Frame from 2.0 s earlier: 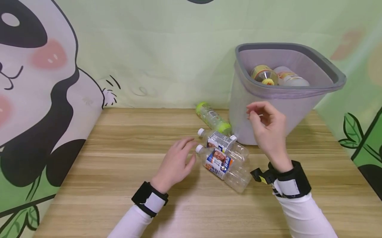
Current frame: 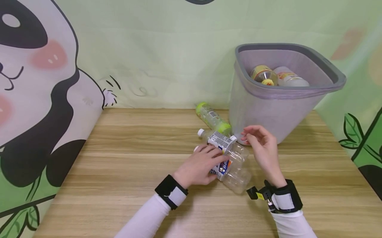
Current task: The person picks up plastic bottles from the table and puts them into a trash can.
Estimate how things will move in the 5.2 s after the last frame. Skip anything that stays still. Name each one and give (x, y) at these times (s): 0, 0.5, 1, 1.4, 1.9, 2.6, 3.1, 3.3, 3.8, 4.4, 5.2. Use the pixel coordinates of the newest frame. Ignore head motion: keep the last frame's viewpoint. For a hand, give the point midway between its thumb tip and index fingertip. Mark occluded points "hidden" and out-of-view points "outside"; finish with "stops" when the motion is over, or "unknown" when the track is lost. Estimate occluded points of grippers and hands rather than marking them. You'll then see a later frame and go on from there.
clear bottle with blue and orange label: (224, 169) (216, 173) (204, 174) (204, 174) (204, 171) (207, 143) (208, 142) (211, 142) (215, 143) (216, 143) (217, 140)
left hand: (218, 163) (210, 166) (199, 168) (202, 169) (204, 165) (200, 137) (201, 134) (203, 135) (201, 137) (201, 140) (194, 138)
right hand: (240, 132) (239, 132) (237, 133) (236, 133) (237, 133) (229, 134) (217, 132) stops

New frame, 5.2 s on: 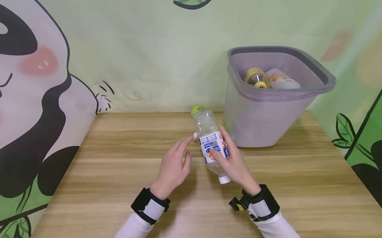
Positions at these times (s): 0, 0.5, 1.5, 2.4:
clear bottle with blue and orange label: (212, 143) (214, 142) (235, 89) (265, 48)
right hand: (211, 136) (214, 133) (238, 84) (263, 39)

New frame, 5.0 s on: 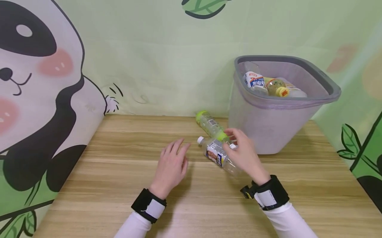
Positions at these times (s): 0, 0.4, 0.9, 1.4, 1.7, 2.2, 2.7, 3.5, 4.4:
clear bottle with blue and yellow label: (221, 156) (221, 155) (219, 156) (216, 156) (215, 157) (215, 156) (216, 159) (214, 164) (211, 159)
left hand: (185, 148) (185, 149) (186, 148) (185, 149) (185, 148) (189, 150) (197, 154) (201, 159) (200, 158)
right hand: (219, 136) (217, 147) (217, 155) (215, 156) (215, 155) (216, 153) (218, 152) (218, 153) (226, 140)

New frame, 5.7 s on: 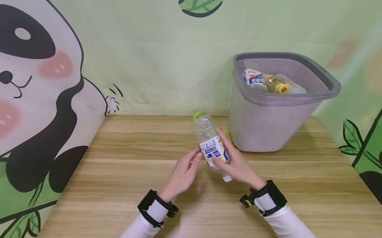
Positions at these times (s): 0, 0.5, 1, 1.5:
clear bottle with blue and yellow label: (212, 146) (218, 138) (226, 107) (268, 53)
right hand: (211, 142) (217, 135) (228, 108) (266, 60)

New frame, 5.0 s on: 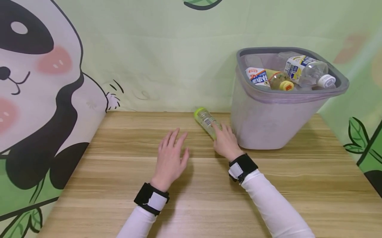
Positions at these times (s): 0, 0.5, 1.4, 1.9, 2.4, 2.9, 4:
clear bottle with green label: (212, 128) (211, 136) (214, 148) (214, 149) (215, 152) (214, 147) (221, 97)
left hand: (186, 139) (184, 140) (184, 141) (185, 141) (185, 141) (187, 141) (200, 146)
right hand: (210, 130) (212, 139) (209, 145) (206, 146) (207, 148) (209, 138) (223, 92)

